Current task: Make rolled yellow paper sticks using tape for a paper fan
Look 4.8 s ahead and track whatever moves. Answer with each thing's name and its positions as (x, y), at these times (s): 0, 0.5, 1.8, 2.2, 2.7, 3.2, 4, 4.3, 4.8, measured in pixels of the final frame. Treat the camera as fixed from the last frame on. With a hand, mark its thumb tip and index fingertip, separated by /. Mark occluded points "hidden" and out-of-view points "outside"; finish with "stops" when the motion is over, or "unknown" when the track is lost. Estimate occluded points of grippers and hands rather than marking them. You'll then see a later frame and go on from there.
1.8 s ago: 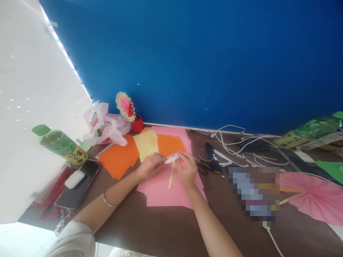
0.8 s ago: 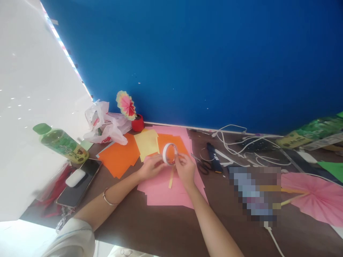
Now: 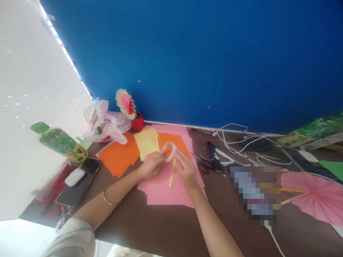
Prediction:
white tape roll: (169, 152) (167, 153) (166, 154) (155, 148) (146, 147) (145, 147) (148, 149) (147, 148) (142, 145)
white tape strip with backing: hidden hidden hidden (173, 151) (172, 152) (171, 152) (173, 153) (176, 153) (186, 150)
left hand: (162, 163)/(167, 165) (163, 162)/(168, 163) (164, 159)/(166, 163) (145, 142)/(146, 152) (137, 137)/(136, 151) (136, 136)/(135, 150) (140, 137)/(138, 150) (136, 135)/(135, 149) (150, 145)/(148, 146)
right hand: (178, 159)/(173, 151) (176, 161)/(172, 152) (178, 156)/(176, 154) (181, 152)/(179, 153) (185, 152)/(186, 153) (186, 152)/(187, 152) (187, 151)/(188, 152) (194, 151)/(196, 152) (203, 151)/(205, 152)

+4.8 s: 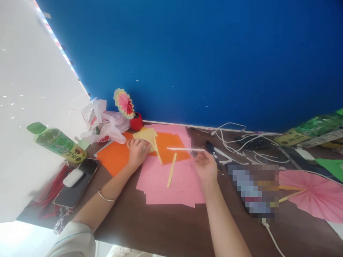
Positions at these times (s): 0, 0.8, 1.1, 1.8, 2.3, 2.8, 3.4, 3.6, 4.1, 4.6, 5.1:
narrow yellow paper strip: (172, 171) (172, 171) (171, 171) (172, 165) (174, 164) (172, 167) (175, 173) stops
white tape strip with backing: (185, 149) (202, 167) (203, 167) (200, 170) (187, 163) (179, 168) (175, 173) stops
left hand: (149, 145)/(147, 146) (174, 154)/(173, 150) (176, 154)/(174, 154) (165, 150)/(162, 150) (165, 149)/(160, 149) (167, 151)/(162, 150) (169, 153)/(164, 152) (169, 153)/(163, 152) (169, 153)/(164, 153) (169, 154)/(164, 153) (168, 152)/(160, 151)
right hand: (201, 150)/(204, 151) (215, 155)/(214, 155) (216, 153)/(213, 152) (202, 150)/(201, 153) (186, 154)/(188, 157) (174, 153)/(174, 156) (170, 154)/(170, 156) stops

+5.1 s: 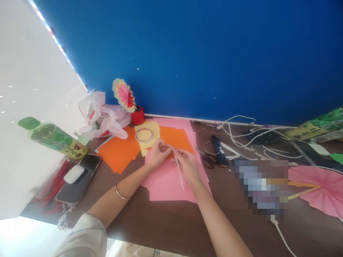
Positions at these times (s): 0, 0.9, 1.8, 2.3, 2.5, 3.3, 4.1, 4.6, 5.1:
narrow yellow paper strip: (178, 168) (179, 165) (178, 164) (177, 160) (177, 160) (177, 159) (176, 156) (175, 154) (175, 152)
white tape strip with backing: (179, 169) (179, 165) (178, 164) (177, 160) (177, 160) (177, 159) (176, 156) (175, 154) (175, 152)
left hand: (173, 147)/(164, 146) (169, 144)/(160, 144) (174, 146)/(176, 151) (170, 142)/(174, 148) (170, 143)/(174, 148) (170, 142)/(174, 148) (172, 144)/(176, 150) (171, 144)/(176, 148) (174, 147)/(177, 152)

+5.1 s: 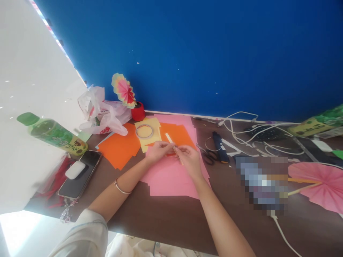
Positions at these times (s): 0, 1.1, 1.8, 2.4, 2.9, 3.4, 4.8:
narrow yellow paper strip: (175, 148) (173, 145) (173, 145) (170, 143) (167, 141) (164, 139) (178, 140)
white tape strip with backing: (175, 148) (173, 145) (173, 145) (170, 143) (167, 141) (164, 139) (178, 139)
left hand: (174, 143)/(177, 149) (173, 142)/(177, 145) (173, 142)/(178, 146) (173, 142)/(176, 145) (170, 139)/(174, 143) (171, 140)/(173, 142) (164, 135)/(165, 137)
right hand: (175, 147)/(177, 149) (175, 147)/(176, 150) (175, 147)/(177, 151) (175, 147)/(176, 150) (177, 147)/(178, 151) (184, 144)/(181, 149) (193, 143)/(192, 146)

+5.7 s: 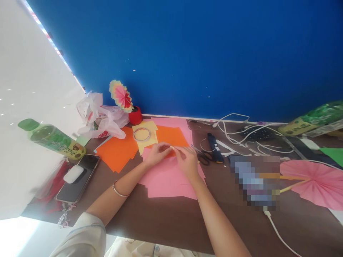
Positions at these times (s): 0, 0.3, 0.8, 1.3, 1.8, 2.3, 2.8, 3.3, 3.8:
left hand: (171, 148)/(173, 148) (171, 148)/(173, 151) (172, 150)/(174, 151) (171, 151)/(174, 152) (170, 153)/(173, 154) (171, 152)/(173, 154) (170, 151)/(173, 153) (170, 151)/(172, 154) (169, 153)/(170, 159)

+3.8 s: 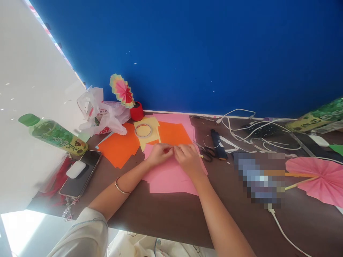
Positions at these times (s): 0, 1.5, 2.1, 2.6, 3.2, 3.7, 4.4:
narrow yellow paper strip: (173, 146) (175, 136) (168, 138) (179, 139) (206, 156) (200, 157) (191, 159)
white tape strip with backing: hidden (208, 140) hidden hidden hidden hidden (226, 167)
orange paper sheet with yellow edge: (175, 135) (175, 135) (175, 135) (175, 135) (180, 139) (183, 140) (187, 153)
left hand: (172, 149)/(172, 155) (158, 135)/(159, 135) (159, 137)/(160, 137) (162, 140)/(169, 142) (181, 127)/(179, 122) (178, 130)/(174, 126) (181, 134)/(181, 131)
right hand: (176, 149)/(174, 151) (225, 143)/(222, 141) (206, 145)/(205, 135) (185, 142)/(185, 143) (205, 139)/(202, 139) (194, 140)/(195, 142) (183, 149)/(183, 148)

